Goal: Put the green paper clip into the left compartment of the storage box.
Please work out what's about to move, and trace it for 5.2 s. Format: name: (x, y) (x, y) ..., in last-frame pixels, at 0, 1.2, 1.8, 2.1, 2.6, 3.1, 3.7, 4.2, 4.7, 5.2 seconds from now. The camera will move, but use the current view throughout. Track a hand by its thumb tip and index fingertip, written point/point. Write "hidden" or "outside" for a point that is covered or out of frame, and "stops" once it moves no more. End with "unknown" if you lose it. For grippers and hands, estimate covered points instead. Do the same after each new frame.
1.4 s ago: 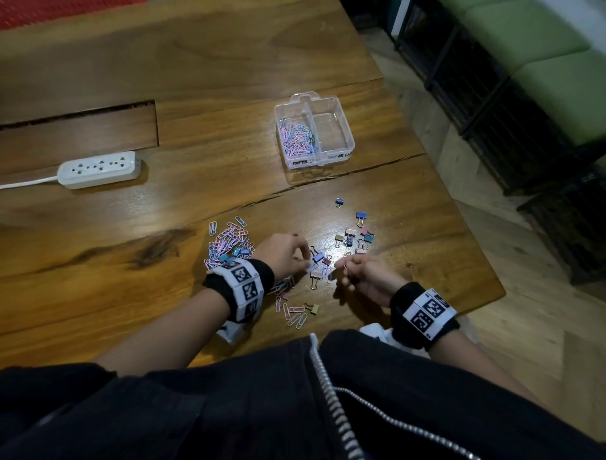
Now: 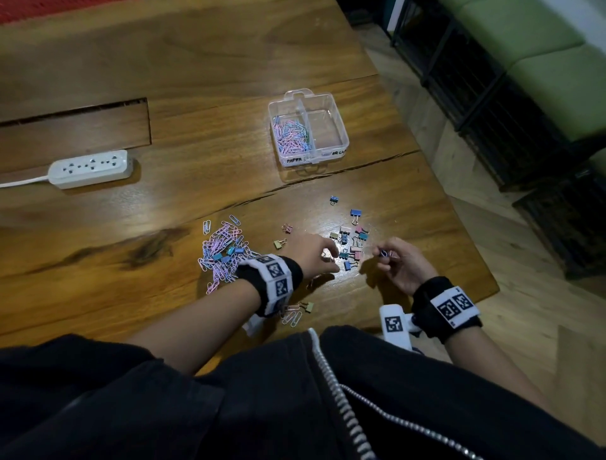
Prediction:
bunch of pastel paper clips: hidden hidden hidden (238, 255) (251, 278) (250, 282) (250, 282) (250, 282) (256, 276) (254, 250)
left hand: (341, 267)/(335, 258) (294, 281)/(292, 255) (290, 259)/(282, 257) (246, 245)/(249, 250) (257, 267)/(259, 278) (272, 300)/(263, 260) (269, 252)/(260, 260) (258, 254)/(244, 267) (264, 275)/(260, 263) (260, 248)/(255, 259)
right hand: (378, 243)/(386, 242) (318, 256)/(313, 241) (299, 276)/(305, 253) (306, 274)/(308, 260) (305, 270)/(308, 263) (283, 320)/(280, 301) (294, 280)/(288, 277) (269, 305)/(274, 300) (283, 291)/(289, 283) (277, 252)/(281, 257)

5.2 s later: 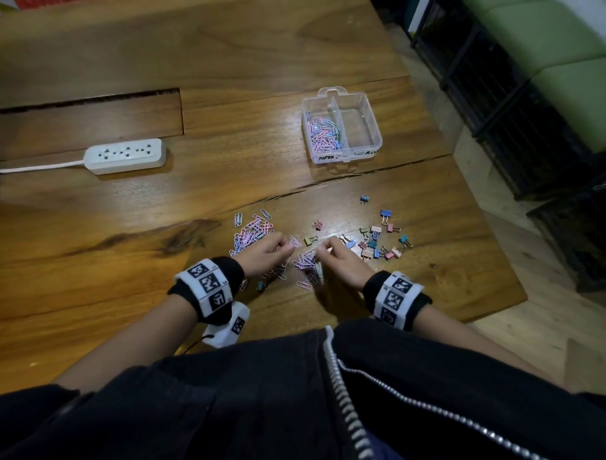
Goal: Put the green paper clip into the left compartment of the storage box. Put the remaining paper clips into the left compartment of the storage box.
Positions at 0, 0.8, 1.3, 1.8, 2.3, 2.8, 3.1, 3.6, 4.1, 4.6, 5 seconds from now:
bunch of pastel paper clips: (293, 245) (287, 245) (330, 123) hidden hidden hidden hidden hidden hidden hidden hidden
bunch of pastel paper clips: (252, 233) (252, 233) (252, 233) (252, 233) (252, 233) (263, 244) (262, 247) (247, 226) (218, 244) (235, 250) hidden
left hand: (294, 243)/(290, 254) (302, 230)/(299, 240) (326, 83)/(325, 102) (278, 147)/(286, 146) (268, 251)/(257, 216) (259, 230)/(272, 214) (264, 233)/(266, 228) (258, 225)/(257, 222) (238, 223)/(244, 229) (258, 257)/(256, 245) (275, 240)/(270, 242)
right hand: (312, 248)/(314, 253) (324, 246)/(327, 251) (363, 162)/(367, 166) (329, 114)/(321, 121) (316, 232)/(312, 216) (290, 277)/(291, 237) (273, 265)/(286, 241) (299, 251)/(300, 249) (317, 234)/(308, 237) (267, 251)/(268, 243) (286, 252)/(292, 254)

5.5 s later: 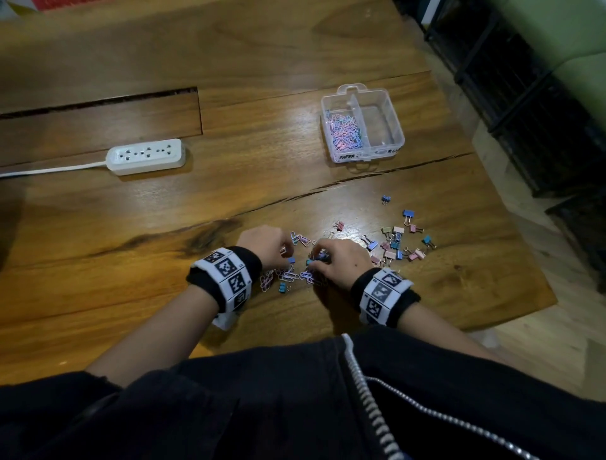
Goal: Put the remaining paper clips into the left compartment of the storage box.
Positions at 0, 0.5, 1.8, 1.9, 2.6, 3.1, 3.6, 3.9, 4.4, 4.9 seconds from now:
bunch of pastel paper clips: hidden hidden hidden hidden hidden (278, 250) (296, 260) (306, 266) (307, 260) (311, 206)
small bunch of pastel paper clips: hidden hidden hidden hidden hidden hidden (352, 253) (365, 270) (333, 269) (333, 260)
left hand: (294, 262)/(292, 251) (301, 252)/(294, 253) (278, 223)/(272, 227) (274, 238)/(260, 235) (294, 263)/(284, 264) (283, 234)/(295, 234) (303, 226)/(295, 231) (323, 283)/(303, 247) (311, 253)/(304, 261) (319, 188)/(322, 198)
right hand: (307, 260)/(313, 252) (350, 231)/(351, 231) (277, 292)/(278, 276) (281, 285)/(281, 277) (343, 239)/(349, 236) (312, 271)/(314, 256) (353, 245)/(346, 242) (355, 246)/(353, 257) (326, 271)/(332, 262) (335, 259)/(335, 261)

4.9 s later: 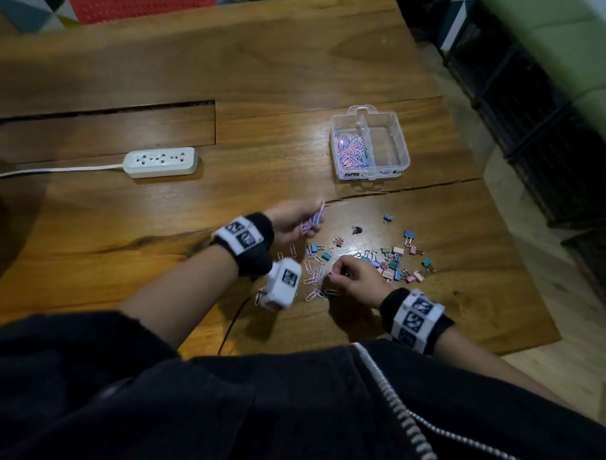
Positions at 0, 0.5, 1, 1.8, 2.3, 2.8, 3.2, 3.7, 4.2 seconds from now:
bunch of pastel paper clips: (312, 220) (354, 144) hidden hidden hidden hidden hidden hidden hidden
small bunch of pastel paper clips: (329, 275) (392, 213) (365, 136) hidden hidden hidden hidden hidden hidden
bunch of pastel paper clips: hidden hidden (302, 270) (302, 270) (312, 279) (308, 284) (297, 282) (304, 284) (319, 285)
left hand: (320, 204)/(321, 213) (342, 83)/(340, 131) (290, 255)/(294, 228) (310, 261)/(296, 231) (307, 302)/(307, 260) (302, 278)/(303, 273) (295, 262)/(300, 258) (319, 299)/(302, 264) (315, 278)/(307, 278)
right hand: (331, 275)/(331, 277) (391, 203)/(386, 207) (363, 123)/(361, 127) (330, 294)/(323, 277) (311, 306)/(317, 254) (320, 283)/(313, 277) (332, 267)/(324, 262) (349, 273)/(338, 260) (327, 306)/(332, 275)

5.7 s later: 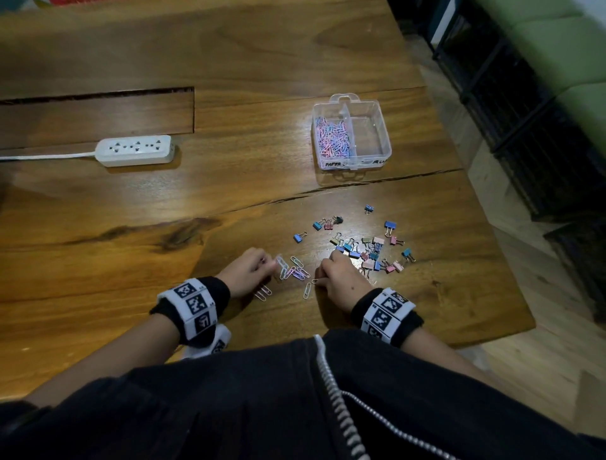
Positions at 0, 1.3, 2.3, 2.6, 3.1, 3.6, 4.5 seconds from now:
bunch of pastel paper clips: (275, 268) (257, 278) (261, 285) (266, 272) (275, 251) (286, 259) hidden
small bunch of pastel paper clips: (295, 271) (295, 271) (293, 266) (294, 265) (310, 255) (302, 261) hidden
left hand: (278, 258)/(272, 269) (272, 285)/(263, 289) (271, 294)/(262, 288) (271, 246)/(267, 261) (292, 250)/(280, 255) (295, 256)/(282, 250) (288, 261)/(278, 263)
right hand: (315, 274)/(320, 270) (306, 265)/(307, 267) (303, 269)/(306, 267) (304, 269)/(305, 269) (317, 254)/(308, 254) (305, 251)/(298, 253) (298, 247)/(301, 252)

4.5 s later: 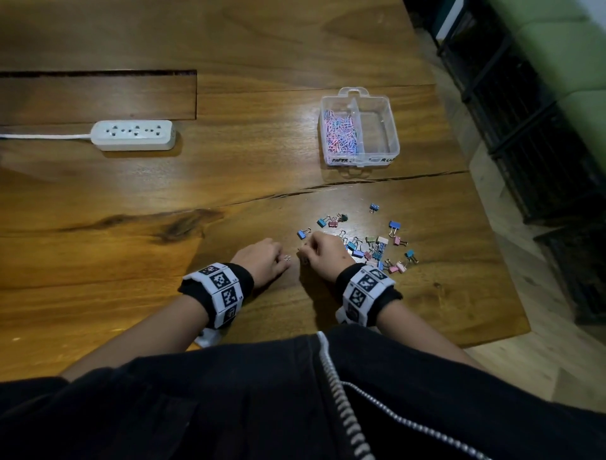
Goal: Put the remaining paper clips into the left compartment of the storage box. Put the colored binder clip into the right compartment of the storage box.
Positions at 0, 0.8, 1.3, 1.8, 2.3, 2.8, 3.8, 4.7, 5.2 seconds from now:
bunch of pastel paper clips: hidden (316, 174) (338, 129) hidden hidden hidden hidden hidden hidden
small bunch of pastel paper clips: hidden (346, 235) (355, 120) hidden hidden hidden hidden hidden hidden
bunch of colored binder clips: hidden hidden hidden (333, 220) (341, 236) (347, 238) (389, 128) stops
pink and teal binder clips: hidden hidden hidden (398, 266) (394, 254) (402, 259) (420, 212) (379, 129) (379, 129)
blue binder clip: (394, 226) (394, 226) (394, 226) (394, 226) (394, 226) (394, 226) (394, 226) (391, 232) (406, 251)
left hand: (291, 257)/(281, 259) (324, 163)/(334, 160) (335, 90)/(345, 99) (299, 241)/(320, 205) (331, 227)/(343, 222) (340, 239)/(346, 236) (352, 261)/(367, 229) (364, 216)/(365, 217) (381, 158)/(391, 149)
right hand: (302, 244)/(305, 249) (342, 221)/(342, 231) (360, 113)/(350, 111) (386, 232)/(392, 210) (375, 262)/(384, 239) (385, 262)/(389, 251) (414, 215)/(412, 211) (389, 244)/(379, 220) (400, 253)/(397, 246)

